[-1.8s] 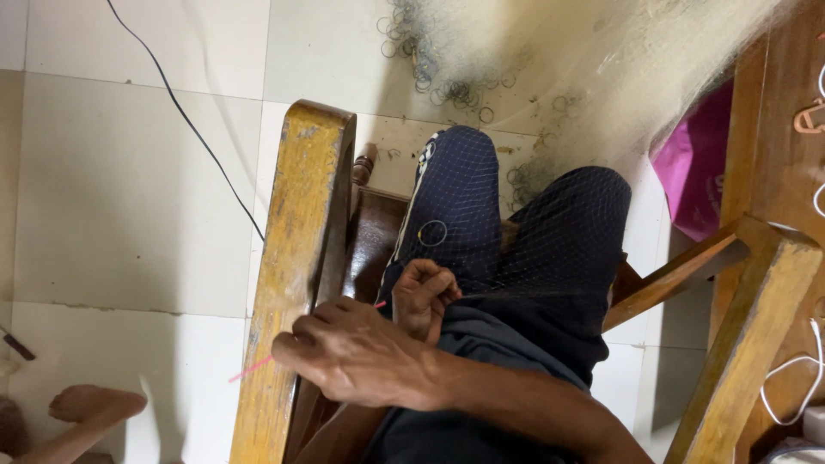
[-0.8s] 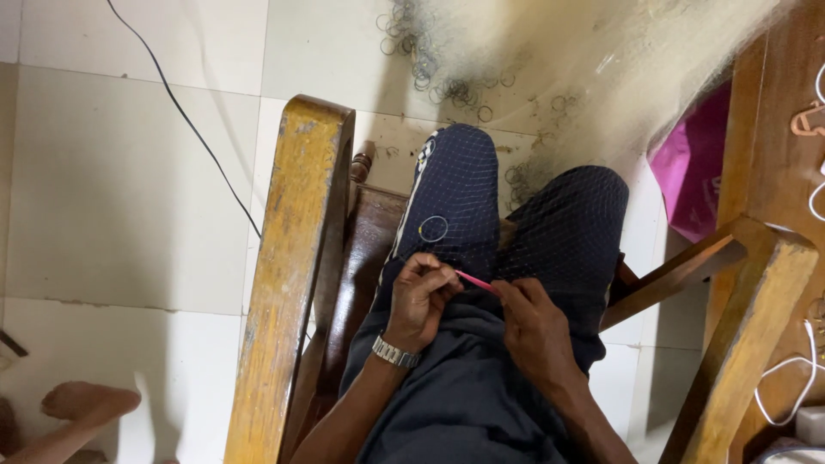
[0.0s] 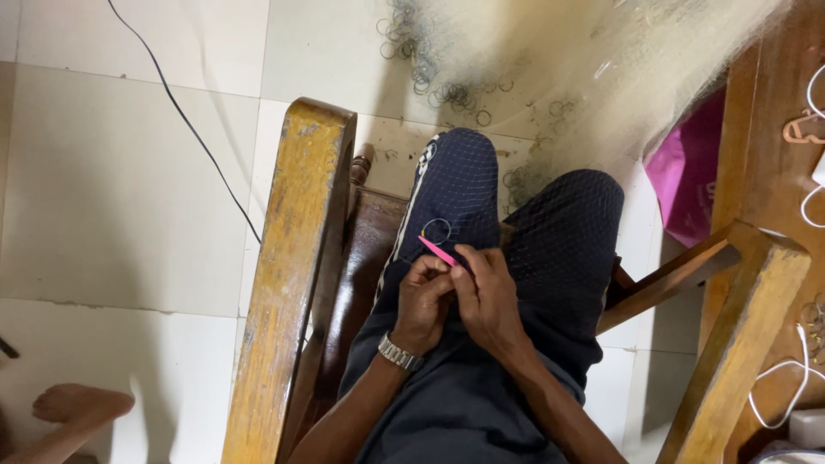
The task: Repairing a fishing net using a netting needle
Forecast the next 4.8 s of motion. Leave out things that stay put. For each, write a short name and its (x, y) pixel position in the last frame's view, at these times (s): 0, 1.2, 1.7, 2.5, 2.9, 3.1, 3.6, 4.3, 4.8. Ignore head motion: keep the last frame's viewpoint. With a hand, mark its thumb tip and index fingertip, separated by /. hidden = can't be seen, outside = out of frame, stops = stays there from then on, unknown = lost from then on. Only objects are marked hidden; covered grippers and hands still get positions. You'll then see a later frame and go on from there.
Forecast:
pink netting needle: (454, 263) (505, 242) (465, 282) (287, 395) (307, 352) (309, 354) (311, 359) (494, 253) (490, 225)
translucent fishing net: (586, 106) (580, 104) (584, 105) (590, 106) (580, 107) (577, 105) (580, 108) (565, 107) (558, 107)
left hand: (460, 276)/(446, 270) (461, 278)/(446, 271) (459, 278)/(445, 271) (442, 289)/(441, 276) (452, 289)/(449, 266) (448, 282)/(451, 265) (442, 282)/(443, 264) stops
right hand: (458, 267)/(455, 252) (491, 251)/(480, 255) (456, 283)/(448, 278) (328, 373)/(289, 381) (334, 349)/(308, 347) (328, 349)/(311, 352) (338, 350)/(314, 355) (494, 258)/(492, 255) (487, 229)/(482, 241)

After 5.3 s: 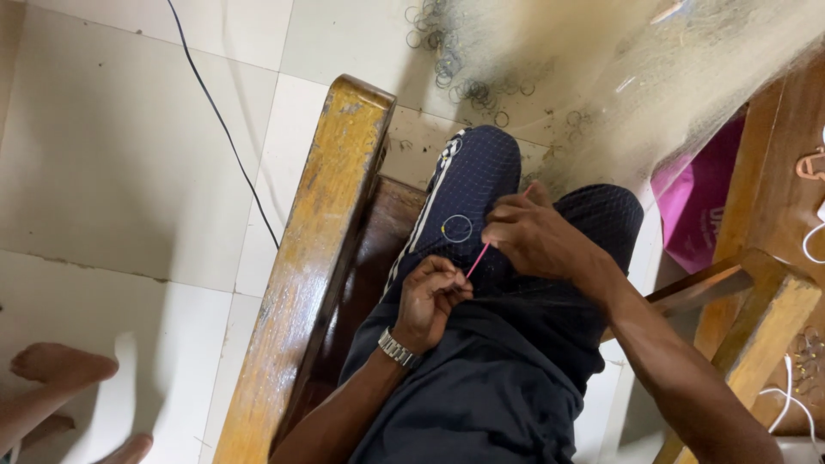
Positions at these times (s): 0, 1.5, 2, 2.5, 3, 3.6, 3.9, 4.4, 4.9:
pink netting needle: (496, 233) (395, 412) (392, 403) (373, 400) (371, 397) (359, 386) (358, 385) (430, 308) (504, 299)
translucent fishing net: (608, 111) (621, 114) (624, 116) (621, 114) (622, 113) (618, 111) (618, 111) (620, 113) (631, 113)
left hand: (454, 273)/(453, 271) (455, 273)/(454, 274) (467, 271)/(472, 270) (463, 277)/(465, 268) (467, 275)/(467, 263) (471, 276)/(465, 267) (468, 272)/(465, 269) (462, 273)/(456, 284) (463, 271)/(462, 273)
right hand: (487, 241)/(489, 244) (424, 385)/(398, 402) (416, 383)/(388, 397) (388, 382)/(371, 395) (391, 376)/(368, 389) (376, 362)/(360, 379) (371, 367)/(357, 379) (452, 319)/(434, 313) (511, 307)/(502, 295)

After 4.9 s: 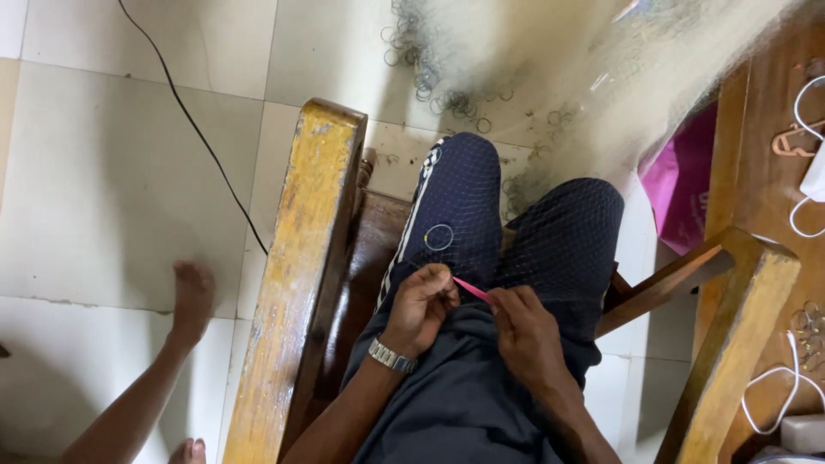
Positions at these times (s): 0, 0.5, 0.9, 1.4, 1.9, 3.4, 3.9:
pink netting needle: (490, 299) (478, 292) (483, 295) (451, 260) (437, 240) (483, 187) (473, 228)
right hand: (497, 306)/(488, 296) (486, 298)/(477, 280) (491, 304)/(480, 287) (457, 270)/(451, 249) (428, 238)/(418, 232) (480, 186)/(472, 167) (484, 220)/(461, 221)

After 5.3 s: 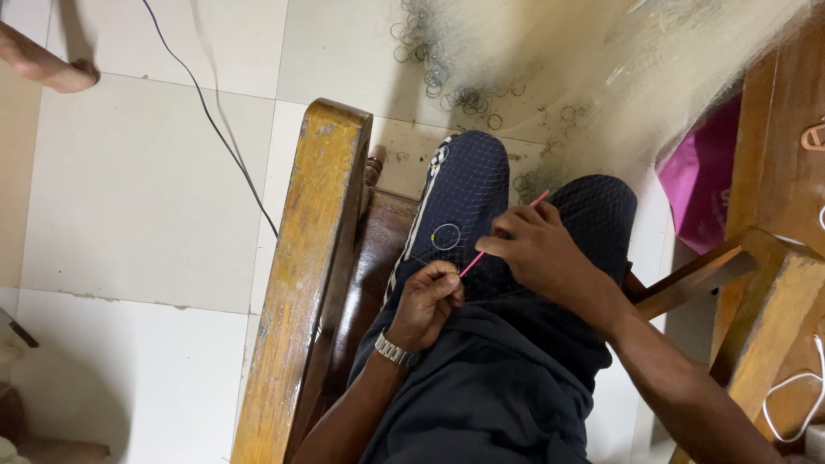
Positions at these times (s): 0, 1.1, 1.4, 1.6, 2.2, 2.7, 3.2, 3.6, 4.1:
pink netting needle: (503, 235) (481, 246) (489, 262) (505, 235) (515, 237) (497, 226) (501, 227) (504, 232) (495, 238)
right hand: (494, 243)/(477, 248) (468, 260)/(474, 265) (488, 251)/(478, 266) (493, 237)/(491, 244) (503, 241)/(491, 246) (478, 242)/(484, 248) (486, 234)/(491, 248) (493, 237)/(490, 248) (479, 253)/(477, 261)

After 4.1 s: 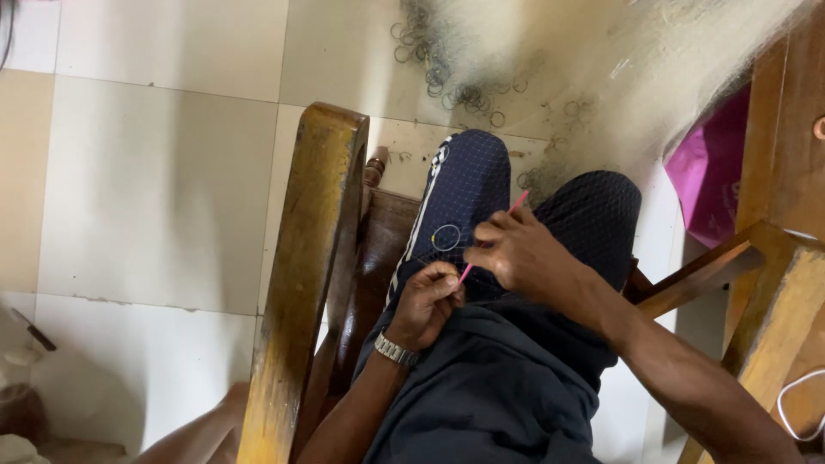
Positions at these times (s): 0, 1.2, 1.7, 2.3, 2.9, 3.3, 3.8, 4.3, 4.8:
pink netting needle: (494, 237) (292, 373) (293, 349) (317, 356) (341, 347) (355, 325) (397, 257) (508, 274) (493, 271)
right hand: (478, 253)/(477, 261) (310, 363)/(289, 365) (310, 352)/(304, 350) (325, 364)/(315, 353) (327, 358)/(321, 350) (343, 348)/(334, 336) (401, 267)/(399, 274) (513, 267)/(510, 273) (489, 269)/(486, 266)

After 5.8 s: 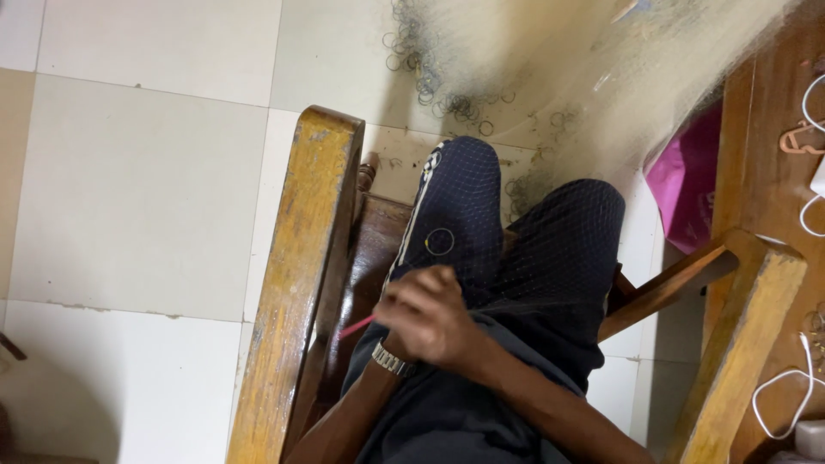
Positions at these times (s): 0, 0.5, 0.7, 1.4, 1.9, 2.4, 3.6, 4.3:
pink netting needle: (382, 314) (320, 376) (315, 383) (519, 247) (507, 276) (508, 281) (443, 292) (391, 379)
left hand: (434, 274)/(445, 282) (437, 273)/(446, 279) (439, 276)/(444, 279) (439, 276)/(447, 268) (441, 279)/(446, 266) (440, 279)/(445, 269) (442, 283)/(445, 273) (436, 290)/(445, 283)
right hand: (395, 324)/(377, 313) (329, 359)/(329, 371) (325, 368)/(324, 377) (517, 245)/(507, 244) (513, 272)/(507, 273) (517, 278)/(508, 284) (445, 297)/(436, 289) (386, 366)/(386, 365)

